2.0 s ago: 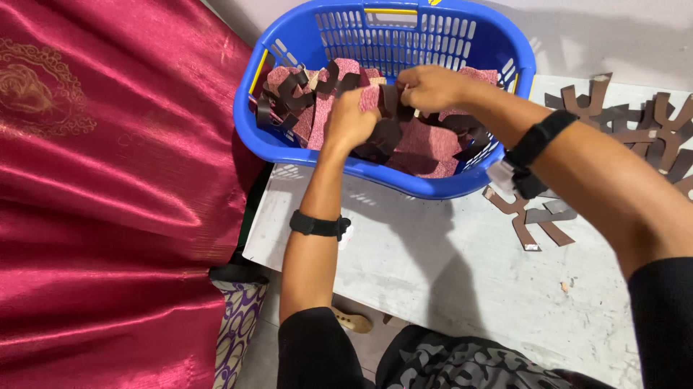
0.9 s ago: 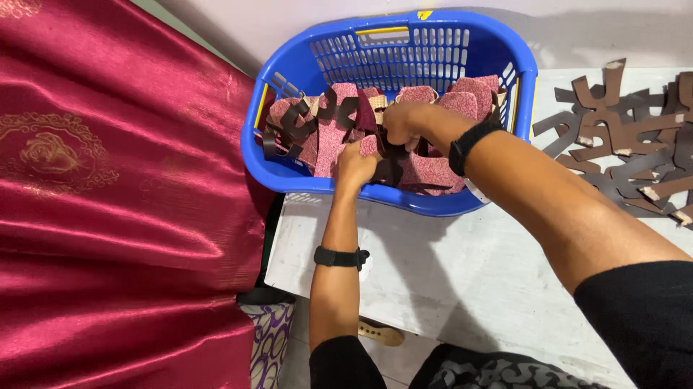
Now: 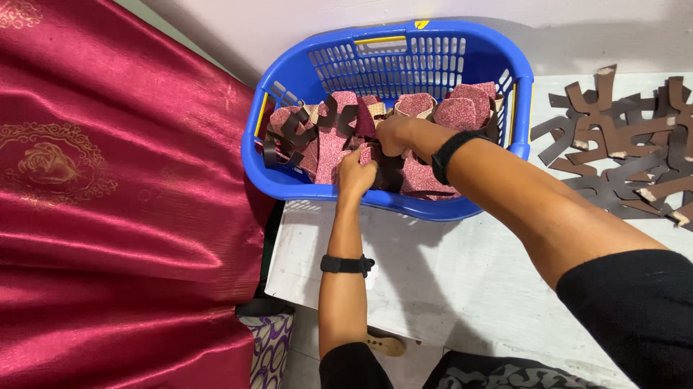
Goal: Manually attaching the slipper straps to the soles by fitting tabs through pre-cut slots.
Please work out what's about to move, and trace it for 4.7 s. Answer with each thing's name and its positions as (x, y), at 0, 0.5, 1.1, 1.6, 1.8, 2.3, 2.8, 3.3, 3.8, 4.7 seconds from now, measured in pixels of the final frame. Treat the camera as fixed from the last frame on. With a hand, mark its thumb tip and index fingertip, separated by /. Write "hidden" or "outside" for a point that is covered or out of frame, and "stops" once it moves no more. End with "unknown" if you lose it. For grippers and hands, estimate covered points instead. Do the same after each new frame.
pink speckled sole: hidden hidden hidden hidden hidden outside outside outside outside (682, 280)
left hand: (373, 163)/(366, 147) (368, 164)/(359, 149) (376, 164)/(360, 155) (365, 162)/(352, 152) (383, 169)/(374, 158) (527, 280)/(529, 278) outside outside outside (642, 271)/(634, 255)
right hand: (396, 147)/(402, 153) (392, 143)/(391, 134) (418, 127)/(404, 117) (487, 146)/(471, 131) (540, 176)/(520, 158) outside outside outside outside (670, 311)/(672, 302)

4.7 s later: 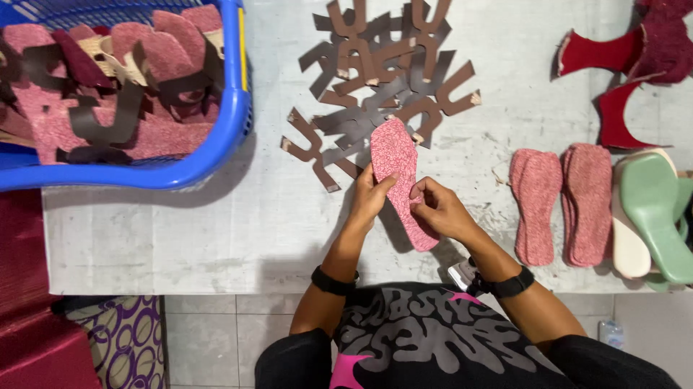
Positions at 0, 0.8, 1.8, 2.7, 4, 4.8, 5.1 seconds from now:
pink speckled sole: (403, 184) (327, 171) (294, 172) (394, 236) (525, 283) (537, 295) (552, 315)
dark brown H-shaped strap: hidden (368, 89) (384, 81) (467, 208) (543, 243) (532, 243) (545, 268)
left hand: (395, 176)/(392, 162) (334, 161)/(344, 149) (303, 164)/(314, 151) (375, 204)/(381, 182) (506, 258)/(511, 238) (505, 269)/(498, 243) (520, 271)/(512, 231)
right hand: (411, 207)/(413, 199) (361, 83)/(364, 71) (391, 80)/(384, 77) (477, 211)/(478, 201) (551, 227)/(549, 225) (541, 231)/(539, 225) (543, 248)/(541, 241)

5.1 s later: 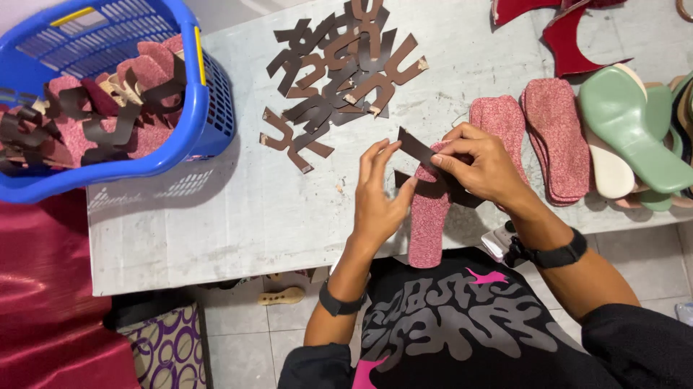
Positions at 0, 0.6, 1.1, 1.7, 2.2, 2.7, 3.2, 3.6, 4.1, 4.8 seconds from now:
pink speckled sole: (430, 205) (435, 215) (435, 217) (433, 218) (408, 204) (408, 182) (406, 165) (407, 169) (410, 189) (415, 197)
dark brown H-shaped strap: (439, 176) (439, 194) (440, 194) (440, 198) (415, 176) (419, 169) (418, 172) (416, 176) (421, 181) (425, 182)
left hand: (412, 181)/(394, 144) (420, 185)/(414, 163) (421, 186)/(415, 168) (420, 180)/(414, 169) (383, 173)/(378, 158) (393, 164)/(387, 154) (392, 162)/(389, 152) (390, 160)/(388, 153) (398, 158)/(397, 150) (417, 163)/(416, 165)
right hand: (436, 160)/(436, 155) (428, 183)/(428, 179) (427, 184)/(426, 176) (424, 186)/(426, 178) (440, 151)/(444, 139) (439, 136)/(445, 117) (446, 145)/(431, 129) (443, 153)/(424, 148) (429, 161)/(431, 156) (431, 158)/(432, 160)

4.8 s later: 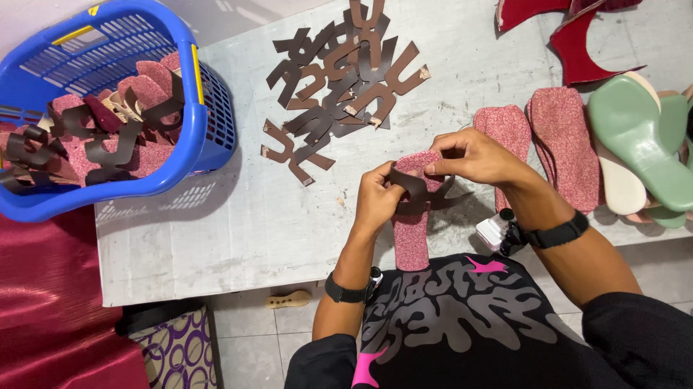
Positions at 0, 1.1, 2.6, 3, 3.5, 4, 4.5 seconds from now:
pink speckled sole: (413, 210) (404, 193) (417, 192) (419, 187) (452, 199) stops
dark brown H-shaped strap: (423, 194) (377, 169) (395, 168) (401, 169) (429, 190) stops
left hand: (415, 176)/(414, 177) (362, 164)/(359, 160) (379, 164)/(376, 160) (388, 163)/(385, 159) (389, 176)/(403, 174) (409, 189)/(410, 184) (410, 187)/(410, 182)
right hand: (429, 171)/(430, 172) (409, 176)/(409, 147) (409, 164)/(411, 171) (415, 163)/(415, 170) (437, 174)/(446, 183) (447, 187)/(445, 187) (443, 189)/(436, 181)

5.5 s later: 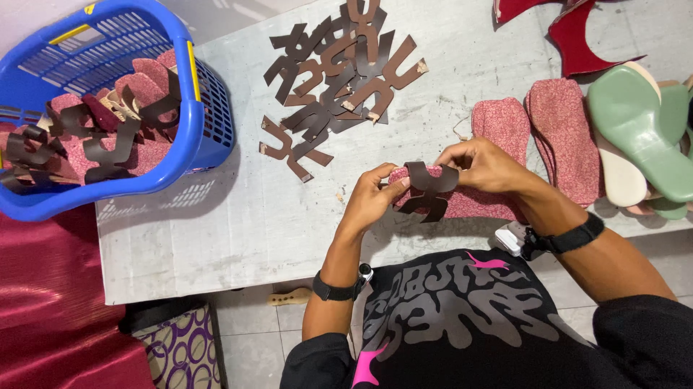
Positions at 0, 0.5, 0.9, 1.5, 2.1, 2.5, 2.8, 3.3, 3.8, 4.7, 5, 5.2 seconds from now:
pink speckled sole: (455, 197) (454, 196) (454, 196) (453, 200) (449, 202) (449, 203) (449, 201) (439, 154) (436, 159) (443, 166) stops
dark brown H-shaped strap: (429, 191) (428, 191) (429, 192) (428, 193) (426, 195) (425, 196) (421, 195) (396, 159) (394, 161) (402, 173) stops
left hand: (409, 180)/(410, 182) (409, 180)/(408, 182) (408, 180)/(409, 180) (409, 181)/(408, 185) (407, 181)/(405, 187) (405, 182)/(402, 188) (402, 182)/(403, 182) (374, 158)/(380, 152) (375, 159)/(381, 158) (381, 168)/(388, 170) stops
right hand: (440, 181)/(435, 175) (440, 180)/(440, 180) (439, 181)/(452, 186) (433, 183)/(438, 187) (430, 179)/(427, 182) (429, 181)/(430, 189) (434, 187)/(425, 178) (437, 180)/(442, 160) (411, 204)/(406, 171) (422, 194)/(429, 172) (427, 191)/(431, 182) (428, 191)/(433, 186)

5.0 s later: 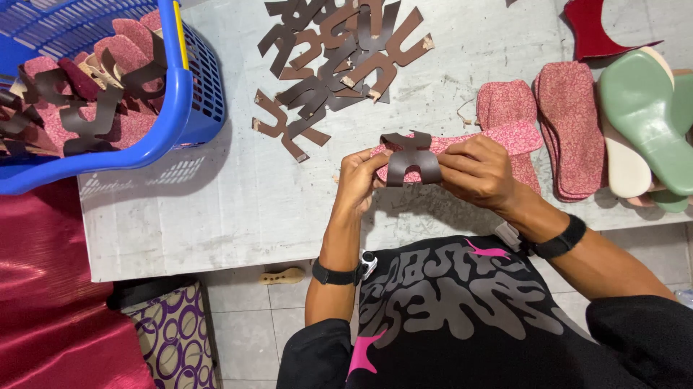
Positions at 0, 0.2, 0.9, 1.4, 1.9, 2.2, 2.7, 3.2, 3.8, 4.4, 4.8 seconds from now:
pink speckled sole: (455, 151) (455, 151) (454, 150) (454, 148) (451, 141) (423, 114) (378, 142) (324, 155) (317, 166) (315, 178) (318, 170)
dark brown H-shaped strap: (410, 157) (408, 157) (407, 157) (406, 158) (400, 159) (370, 155) (338, 171) (296, 193) (289, 207) (292, 223) (298, 216)
left hand: (388, 153)/(394, 153) (388, 153)/(394, 154) (383, 156)/(391, 155) (382, 158)/(392, 157) (378, 159)/(388, 157) (351, 162)/(355, 152) (316, 180)/(319, 176) (251, 188)/(270, 174) (265, 188)/(277, 180) (281, 197)/(290, 210) (284, 209)/(292, 210)
right hand: (434, 177)/(439, 168) (435, 177)/(441, 172) (434, 175)/(438, 170) (434, 175)/(436, 164) (433, 175)/(433, 166) (447, 163)/(441, 151) (358, 179)/(356, 174) (318, 195)/(318, 176) (307, 211)/(309, 198) (303, 217)/(302, 197) (311, 213)/(311, 200)

